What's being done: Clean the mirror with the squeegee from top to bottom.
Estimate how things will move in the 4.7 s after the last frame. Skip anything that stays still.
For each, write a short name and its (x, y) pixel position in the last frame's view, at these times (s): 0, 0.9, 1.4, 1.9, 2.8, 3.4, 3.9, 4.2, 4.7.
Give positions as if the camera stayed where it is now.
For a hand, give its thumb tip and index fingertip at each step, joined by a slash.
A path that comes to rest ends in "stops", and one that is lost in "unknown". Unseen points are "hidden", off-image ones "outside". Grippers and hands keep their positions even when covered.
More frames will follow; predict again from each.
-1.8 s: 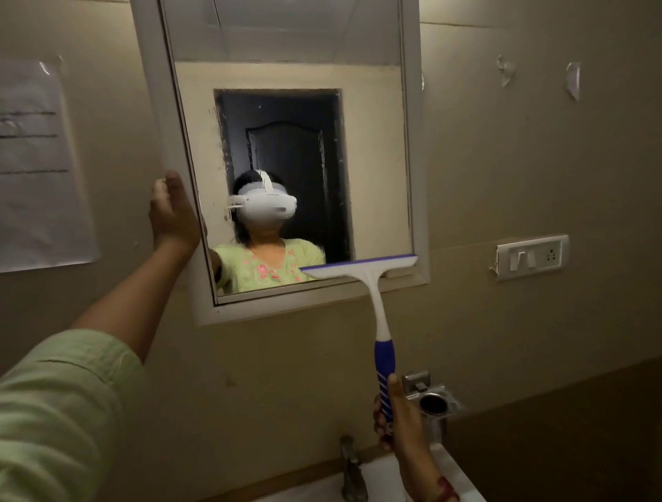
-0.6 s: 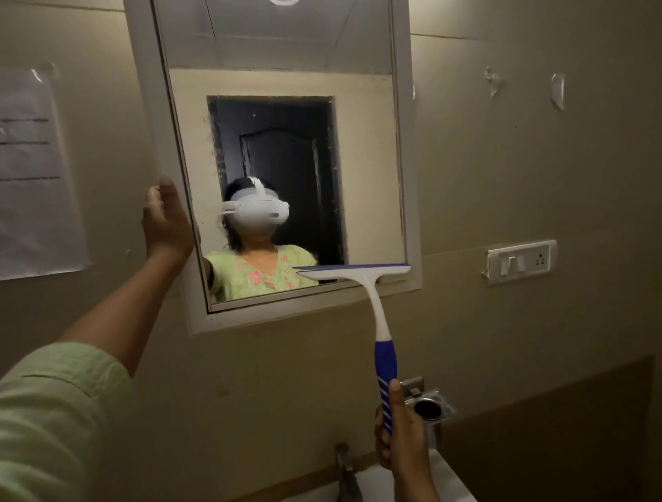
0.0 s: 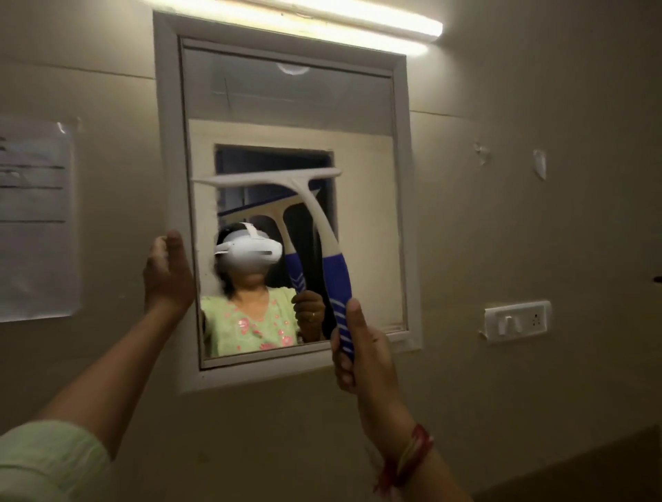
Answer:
blue and white squeegee: (331, 250) (271, 122) (259, 115) (263, 107) (264, 133) (269, 174) (270, 208) (272, 222) (270, 248)
right hand: (352, 308)/(330, 344) (274, 168)/(255, 208) (259, 164)/(239, 190) (267, 153)/(240, 186) (270, 180)/(265, 219) (274, 220)/(262, 256) (270, 254)/(254, 285) (272, 268)/(254, 292) (270, 296)/(251, 325)

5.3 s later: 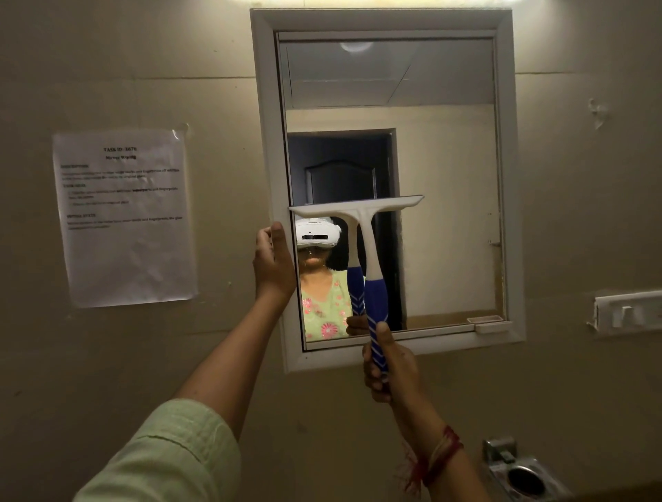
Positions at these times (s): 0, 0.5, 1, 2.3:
blue and white squeegee: (374, 274) (376, 299) (378, 332) (386, 411)
right hand: (378, 325)/(363, 360) (378, 352)/(364, 386) (381, 386)/(370, 423) (392, 465)/outside

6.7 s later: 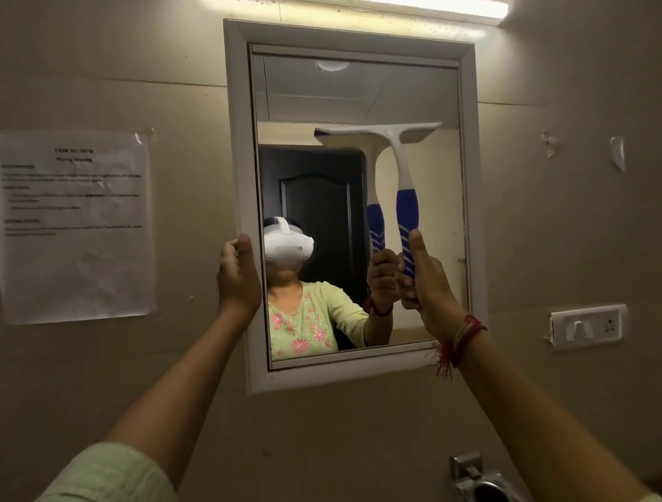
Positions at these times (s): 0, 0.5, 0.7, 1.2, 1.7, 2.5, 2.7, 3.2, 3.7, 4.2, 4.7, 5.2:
blue and white squeegee: (405, 187) (406, 216) (405, 233) (408, 268) (407, 308) (411, 368) (412, 384) (410, 409) (411, 436) (417, 435) (435, 259) (453, 101)
right hand: (413, 228)/(401, 271) (412, 256)/(394, 289) (413, 276)/(390, 302) (418, 313)/(401, 349) (414, 356)/(399, 394) (423, 423)/(406, 457) (422, 441)/(409, 474) (421, 466)/(407, 500) (420, 493)/outside (432, 493)/outside (449, 311)/(429, 359) (461, 148)/(441, 189)

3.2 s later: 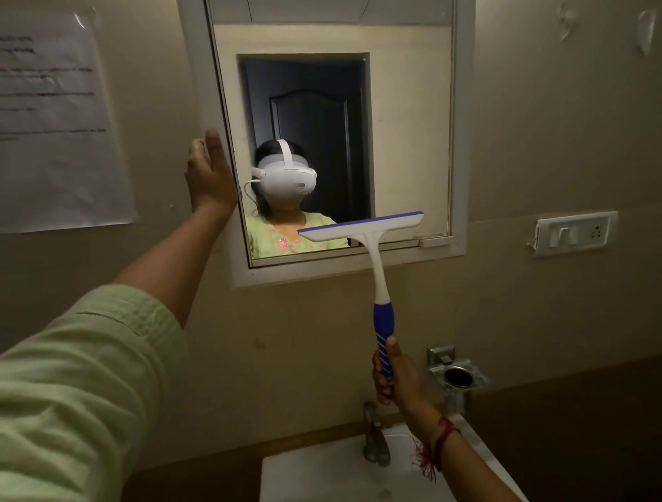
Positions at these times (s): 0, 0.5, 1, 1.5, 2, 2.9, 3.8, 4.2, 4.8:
blue and white squeegee: (382, 297) (381, 320) (385, 316) (403, 137) outside outside (426, 62) (427, 117) (429, 177)
right hand: (386, 339)/(376, 370) (383, 359)/(375, 394) (393, 357)/(384, 399) (415, 194)/(391, 240) (443, 2)/(415, 57) (440, 26)/(424, 81) (440, 112)/(421, 154) (441, 163)/(426, 205) (442, 219)/(428, 255)

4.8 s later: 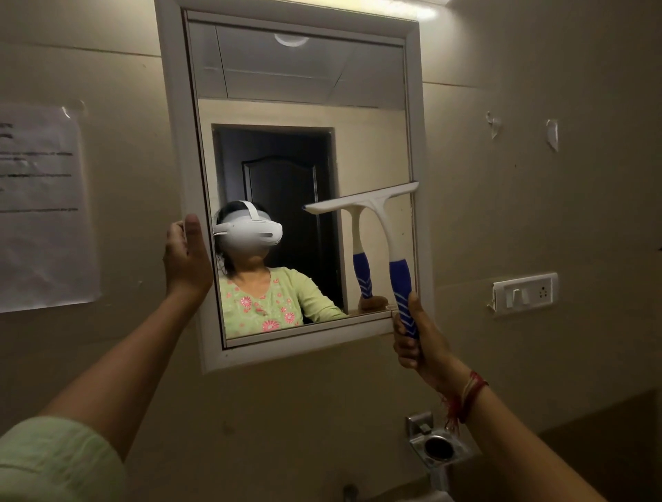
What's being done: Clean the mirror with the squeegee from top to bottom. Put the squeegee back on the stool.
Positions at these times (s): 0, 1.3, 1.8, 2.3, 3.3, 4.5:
blue and white squeegee: (397, 257) (392, 357) (390, 384) (397, 383) (401, 376) outside
left hand: (188, 216)/(197, 232) (189, 218)/(203, 238) (187, 217)/(203, 234) (189, 217)/(201, 240) (162, 316)/(165, 320) outside
right hand: (412, 296)/(401, 331) (404, 398)/(395, 435) (399, 423)/(388, 466) (411, 424)/(405, 475) (444, 434)/(424, 481) outside

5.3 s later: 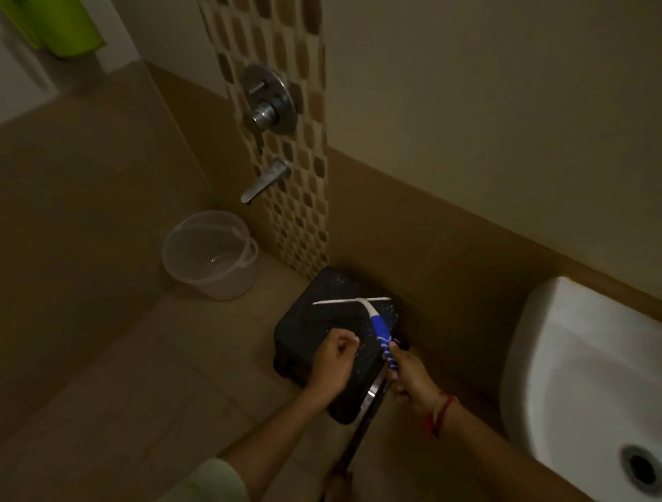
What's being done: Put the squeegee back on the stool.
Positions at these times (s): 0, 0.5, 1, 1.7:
blue and white squeegee: (376, 319) (354, 301) (351, 322) (349, 331)
left hand: (356, 338)/(357, 338) (333, 343)/(330, 337) (326, 357)/(322, 352) (318, 375)/(319, 377)
right hand: (391, 343)/(386, 362) (360, 319)/(354, 330) (347, 349)/(352, 355) (345, 360)/(357, 363)

